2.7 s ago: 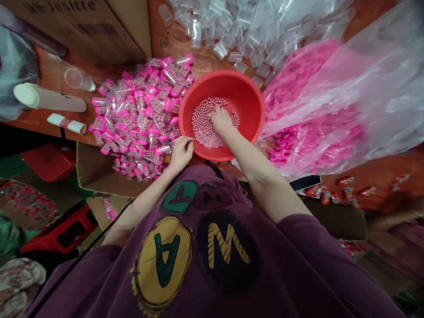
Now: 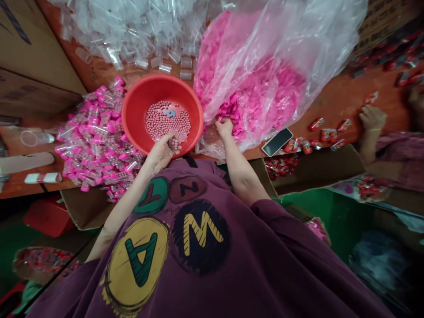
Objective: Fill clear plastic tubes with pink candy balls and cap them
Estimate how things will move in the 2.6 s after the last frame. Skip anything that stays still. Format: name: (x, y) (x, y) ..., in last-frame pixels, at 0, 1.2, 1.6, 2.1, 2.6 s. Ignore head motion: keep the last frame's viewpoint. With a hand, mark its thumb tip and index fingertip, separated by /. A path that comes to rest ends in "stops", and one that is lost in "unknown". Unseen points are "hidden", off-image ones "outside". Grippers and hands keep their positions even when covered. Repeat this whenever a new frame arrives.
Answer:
clear plastic tube: (174, 144) (179, 136) (182, 140) (181, 139) (187, 137)
left hand: (174, 133)/(175, 138) (184, 131)/(185, 129) (186, 136)/(186, 137) (180, 129)/(181, 136) (187, 136)/(187, 137)
right hand: (215, 120)/(215, 122) (182, 130)/(182, 129) (182, 135)/(184, 138) (173, 155)/(175, 122) (182, 142)/(183, 120)

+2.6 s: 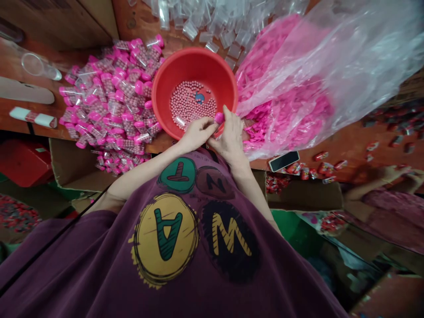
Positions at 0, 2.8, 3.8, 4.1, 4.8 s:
clear plastic tube: (180, 121) (200, 99) (184, 103) (193, 120) (202, 133)
left hand: (218, 125)/(217, 127) (113, 180)/(124, 184) (192, 109)/(195, 101) (196, 120)/(204, 110) (199, 124)/(196, 126)
right hand: (209, 131)/(218, 108) (207, 97)/(206, 101) (199, 101)/(192, 93) (202, 116)/(197, 111) (243, 128)/(240, 128)

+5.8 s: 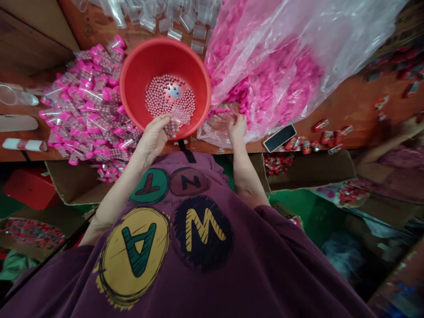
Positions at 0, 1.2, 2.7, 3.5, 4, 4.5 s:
clear plastic tube: (170, 126) (167, 109) (168, 116) (171, 116) (170, 131) hidden
pink plastic cap: (234, 114) (164, 99) (170, 111) (170, 108) (168, 125) hidden
left hand: (172, 116)/(172, 117) (169, 107)/(167, 98) (171, 111)/(168, 109) (169, 104)/(166, 108) (169, 121)/(164, 125) (91, 107)/(81, 105)
right hand: (233, 119)/(234, 113) (167, 101)/(166, 97) (170, 106)/(170, 91) (168, 122)/(165, 101) (169, 138)/(166, 121) (184, 118)/(183, 108)

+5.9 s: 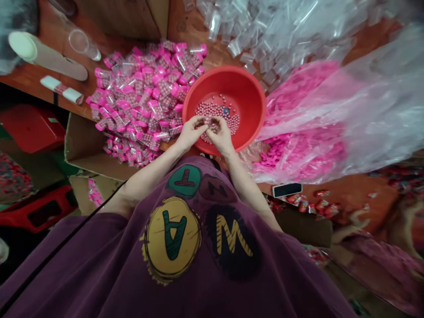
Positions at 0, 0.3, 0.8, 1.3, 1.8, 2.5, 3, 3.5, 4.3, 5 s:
clear plastic tube: (207, 125) (212, 124) (217, 129) (213, 132) (220, 132) (233, 131) (241, 134) (236, 137) (232, 142) (231, 143)
left hand: (206, 126)/(206, 118) (214, 122)/(216, 118) (215, 129)/(221, 126) (212, 132)/(218, 128) (220, 135)/(222, 126) (227, 138)/(237, 127) (241, 134)/(243, 127) (238, 128)/(241, 130) (239, 127)/(237, 138) (235, 137)/(229, 139)
right hand: (202, 129)/(208, 118) (218, 132)/(221, 114) (214, 139)/(217, 126) (211, 140)/(217, 134) (224, 129)/(223, 126) (242, 135)/(240, 133) (270, 157)/(267, 154) unknown

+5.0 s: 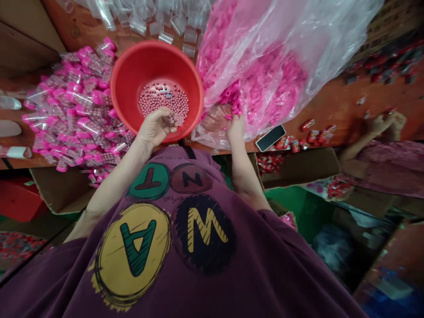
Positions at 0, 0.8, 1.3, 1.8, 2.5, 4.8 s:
clear plastic tube: (174, 119) (178, 121) (181, 112) (179, 98) (174, 103) hidden
pink plastic cap: (229, 117) (185, 119) (189, 105) (182, 87) (177, 92) hidden
left hand: (173, 112)/(169, 117) (185, 115)/(178, 112) (188, 105)/(183, 103) (181, 90)/(179, 89) (183, 90)/(178, 94) (222, 145)/(216, 137)
right hand: (232, 122)/(228, 119) (187, 119)/(183, 115) (190, 106)/(191, 100) (188, 88)/(187, 76) (184, 101)/(177, 92) (210, 129)/(207, 122)

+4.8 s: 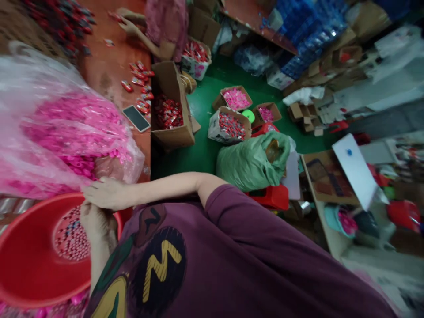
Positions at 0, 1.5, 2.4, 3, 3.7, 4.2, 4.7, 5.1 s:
clear plastic tube: hidden (60, 237) outside hidden hidden hidden hidden hidden
pink plastic cap: hidden (49, 237) outside hidden hidden hidden hidden hidden
clear plastic tube: hidden hidden hidden (106, 230) (77, 222) (98, 232) (68, 262) (64, 262)
left hand: (110, 191)/(106, 193) (59, 231)/(51, 235) outside unknown
right hand: (98, 198)/(94, 199) (82, 233)/(37, 241) (102, 221)/(104, 223) (108, 226)/(99, 232) (78, 222)/(84, 218) (107, 233)/(110, 235) (80, 251)/(63, 257) (66, 257)/(57, 268)

